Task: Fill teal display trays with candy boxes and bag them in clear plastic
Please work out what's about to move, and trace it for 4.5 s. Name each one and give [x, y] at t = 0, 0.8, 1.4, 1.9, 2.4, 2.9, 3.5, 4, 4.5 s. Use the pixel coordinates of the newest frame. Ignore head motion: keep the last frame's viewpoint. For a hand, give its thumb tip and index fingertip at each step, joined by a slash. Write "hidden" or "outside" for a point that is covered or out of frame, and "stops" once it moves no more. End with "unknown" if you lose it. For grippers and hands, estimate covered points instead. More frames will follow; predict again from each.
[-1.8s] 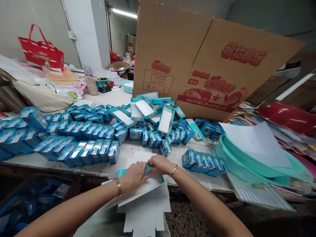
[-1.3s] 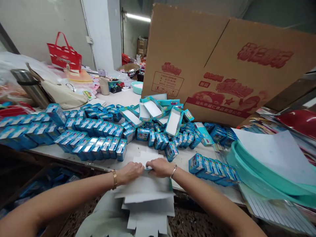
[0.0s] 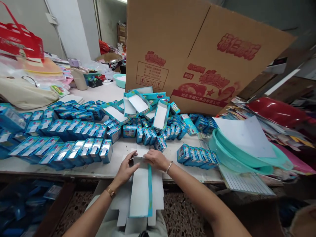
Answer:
teal cardboard display tray: [141, 188] [137, 188] [131, 177] [134, 177] [135, 173] [104, 100] [95, 111] stops
teal cardboard display tray: [124, 201] [124, 201] [124, 201] [124, 201] [124, 201] [124, 201] [141, 186] [139, 183] [139, 180]
left hand: [140, 162]/[136, 150] [141, 162]/[139, 150] [131, 168]/[142, 157] [129, 171]/[130, 167] [123, 170]/[128, 169] [103, 103]/[90, 95] [132, 169]/[125, 156] [128, 157]/[127, 147] [134, 148]/[137, 148]
right hand: [145, 160]/[146, 160] [140, 164]/[141, 158] [151, 164]/[150, 159] [140, 164]/[141, 161] [141, 161]/[141, 160] [157, 165]/[164, 157] [154, 168]/[161, 161] [159, 160]/[159, 147] [152, 150]/[148, 149]

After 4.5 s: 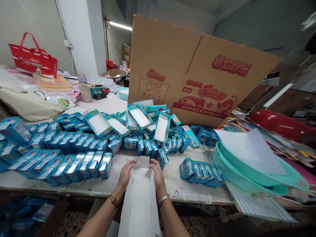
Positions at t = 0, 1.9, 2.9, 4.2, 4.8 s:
teal cardboard display tray: [140, 201] [129, 205] [143, 208] [135, 209] [141, 209]
left hand: [135, 162]/[138, 162] [132, 185]/[139, 179] [138, 178]/[140, 171] [137, 182]/[138, 166] [139, 181]/[138, 166]
right hand: [154, 164]/[150, 163] [152, 178]/[153, 175] [145, 183]/[139, 174] [140, 178]/[140, 173] [141, 174]/[141, 172]

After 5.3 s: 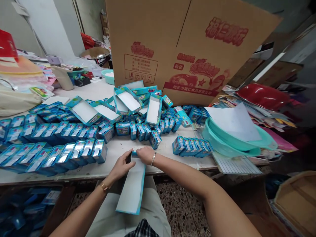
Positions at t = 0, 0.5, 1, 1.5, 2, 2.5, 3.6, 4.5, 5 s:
teal cardboard display tray: [132, 184] [138, 185] [129, 176] [133, 170] [133, 170] [133, 170] [126, 166] [128, 170] [128, 170]
bunch of four blue candy boxes: [83, 153] [83, 153] [83, 153] [83, 153] [83, 153] [83, 153] [83, 153] [82, 157] [75, 155]
left hand: [134, 162]/[133, 149] [134, 163]/[135, 149] [136, 159]/[143, 154] [130, 162]/[130, 159] [126, 167]/[127, 162] [120, 163]/[124, 164] [89, 177]/[66, 173] [100, 161]/[61, 171] unknown

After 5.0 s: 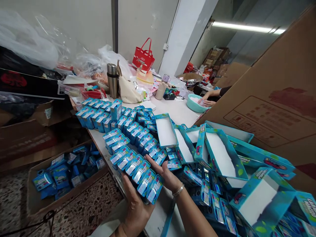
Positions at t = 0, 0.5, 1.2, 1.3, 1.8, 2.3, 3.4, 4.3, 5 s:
bunch of four blue candy boxes: [143, 176] [163, 220] [198, 232] [198, 229] [197, 228] [194, 227] [193, 223] [196, 220] [196, 220]
pair of blue candy boxes: [123, 160] [123, 160] [123, 160] [123, 160] [123, 160] [123, 160] [123, 160] [139, 205] outside
right hand: [165, 159]/[147, 158] [207, 217]/[174, 181] outside/[219, 213] outside/[218, 213] outside/[217, 212] outside/[218, 220] outside/[206, 217] [142, 235]/[159, 204] outside

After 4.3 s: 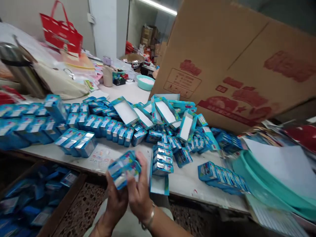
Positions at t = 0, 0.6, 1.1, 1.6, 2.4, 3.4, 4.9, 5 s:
teal cardboard display tray: [160, 179] [160, 179] [160, 179] [162, 178] [188, 213] [210, 185] [206, 183] [206, 183]
teal cardboard display tray: [187, 126] [187, 126] [187, 126] [187, 126] [187, 126] [187, 126] hidden [155, 157]
bunch of four blue candy boxes: [163, 159] [163, 159] [163, 159] [163, 153] [189, 186] [206, 167] [203, 165] [203, 165]
pair of blue candy boxes: [124, 170] [159, 181] [151, 175] [156, 177] [182, 220] [209, 188] stops
left hand: [127, 181]/[111, 165] [157, 188]/[159, 169] [156, 191]/[156, 177] [160, 190]/[161, 172] [188, 227]/[182, 194] [196, 192]/[187, 167] unknown
right hand: [131, 177]/[137, 157] [167, 195]/[177, 182] [167, 187]/[174, 175] [172, 184]/[174, 171] [206, 234]/[198, 210] [233, 178]/[233, 169] [211, 184]/[207, 173] [253, 202]/[257, 196]

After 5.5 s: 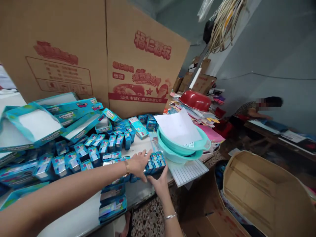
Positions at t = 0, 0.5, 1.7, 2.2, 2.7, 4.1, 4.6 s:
teal cardboard display tray: [20, 201] [20, 201] [20, 201] [20, 201] [20, 201] outside outside
row of six blue candy boxes: [147, 165] [148, 165] [128, 157] outside outside outside outside
left hand: [147, 184]/[153, 151] [136, 183]/[150, 151] [88, 202]/[110, 147] outside outside outside outside/[11, 201]
right hand: [149, 175]/[165, 161] [166, 167]/[165, 164] [151, 155]/[140, 137] outside/[11, 181] [3, 185]/[14, 182] [1, 212]/[24, 187] [21, 220]/[38, 193]

